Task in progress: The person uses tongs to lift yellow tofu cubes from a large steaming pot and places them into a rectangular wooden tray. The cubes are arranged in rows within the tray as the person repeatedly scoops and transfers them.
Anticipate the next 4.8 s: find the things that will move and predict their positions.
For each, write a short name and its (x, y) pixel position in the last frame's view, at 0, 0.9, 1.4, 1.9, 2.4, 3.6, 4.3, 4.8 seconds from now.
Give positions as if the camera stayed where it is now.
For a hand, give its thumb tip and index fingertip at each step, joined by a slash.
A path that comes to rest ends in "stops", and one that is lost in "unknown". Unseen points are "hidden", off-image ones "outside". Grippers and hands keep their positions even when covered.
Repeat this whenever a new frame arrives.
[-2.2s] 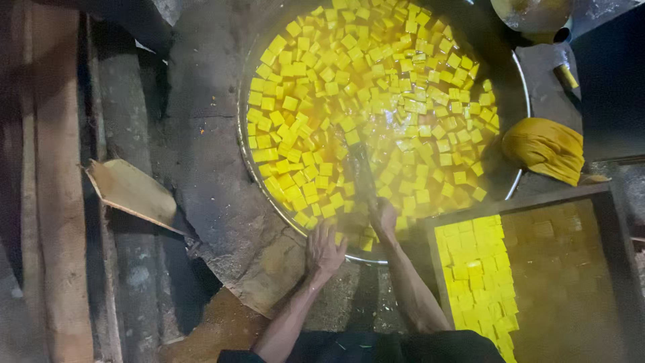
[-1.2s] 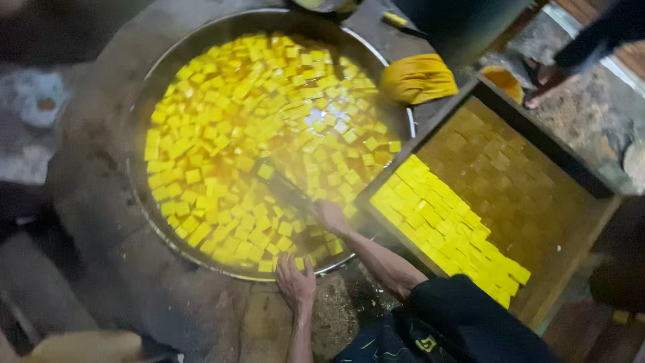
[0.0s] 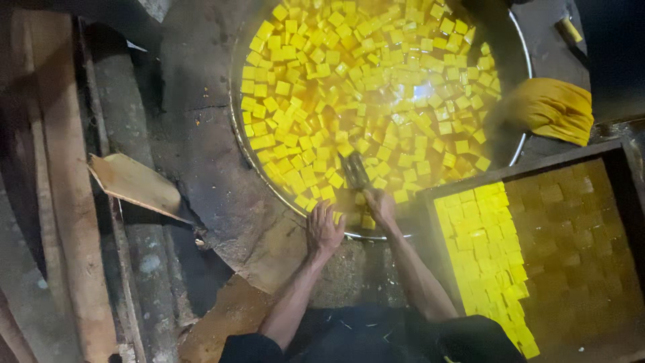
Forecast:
dark slotted spatula: (356, 176) (351, 162) (364, 168) (373, 137) (547, 287) outside outside (468, 222)
row of yellow tofu cubes: (346, 149) (350, 152) (360, 149) (367, 114) (543, 267) outside outside hidden
left hand: (343, 217)/(332, 203) (343, 218)/(332, 204) (346, 219)/(336, 207) (344, 218)/(332, 204) (418, 245)/(418, 232) (527, 316)/(541, 307) (516, 330)/(524, 319) (356, 233)/(349, 223)
right hand: (363, 190)/(369, 197) (371, 206)/(371, 209) (370, 186)/(373, 193) (389, 187)/(387, 186) (553, 343)/(551, 336) outside outside (484, 283)/(477, 280)

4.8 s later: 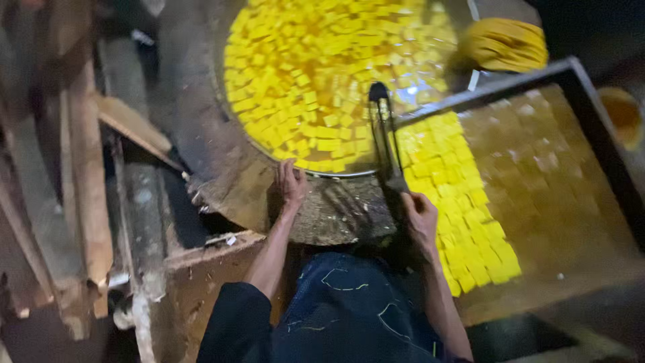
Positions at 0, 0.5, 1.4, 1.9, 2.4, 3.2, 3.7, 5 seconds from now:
dark slotted spatula: (386, 141) (327, 135) (317, 110) (307, 96) (333, 119) (324, 112) (322, 101) (499, 164)
row of yellow tofu cubes: hidden hidden (316, 97) (308, 91) (335, 117) (326, 114) (326, 99) (485, 150)
left hand: (302, 171)/(295, 161) (305, 163)/(298, 151) (305, 155)/(297, 142) (306, 157)/(298, 146) (304, 156)/(298, 145) (305, 155)/(299, 147) (305, 156)/(298, 146) (420, 177)/(427, 159)
right hand: (405, 195)/(403, 197) (342, 157)/(353, 164) (324, 128)/(331, 136) (319, 125)/(327, 130) (342, 139)/(350, 145) (334, 136)/(341, 140) (329, 121)/(337, 127) (504, 207)/(508, 212)

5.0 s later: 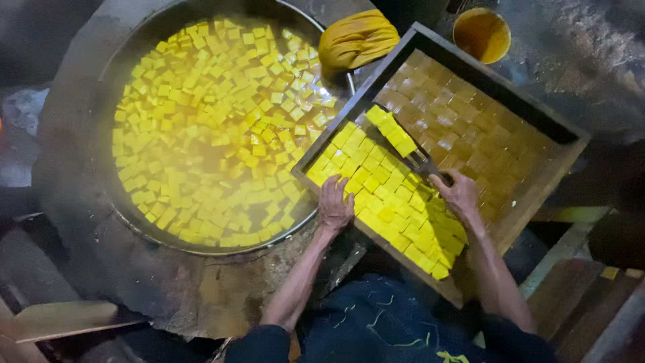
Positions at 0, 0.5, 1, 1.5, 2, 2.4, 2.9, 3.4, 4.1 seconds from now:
dark slotted spatula: (405, 144) (403, 139) (394, 147) (249, 181) (239, 186) (230, 174) (203, 148) (239, 148) (232, 167)
row of yellow tofu cubes: (391, 131) (367, 136) (367, 147) (379, 129) stops
small bunch of yellow tofu cubes: hidden hidden hidden hidden hidden (213, 157) (186, 127) (238, 142) (216, 152)
left hand: (351, 196)/(345, 179) (355, 146)/(354, 128) (349, 141)/(356, 122) (252, 215)/(241, 207) (254, 233)/(241, 221) (249, 231)/(237, 220) (249, 230)/(239, 221) (250, 231)/(238, 224) (245, 230)/(232, 225)
right hand: (432, 179)/(438, 179) (422, 180)/(431, 175) (422, 186)/(429, 180) (289, 205)/(293, 204) (256, 198)/(269, 196) (250, 194)/(261, 199) (227, 174)/(235, 177) (261, 185)/(271, 185) (236, 173)/(250, 175)

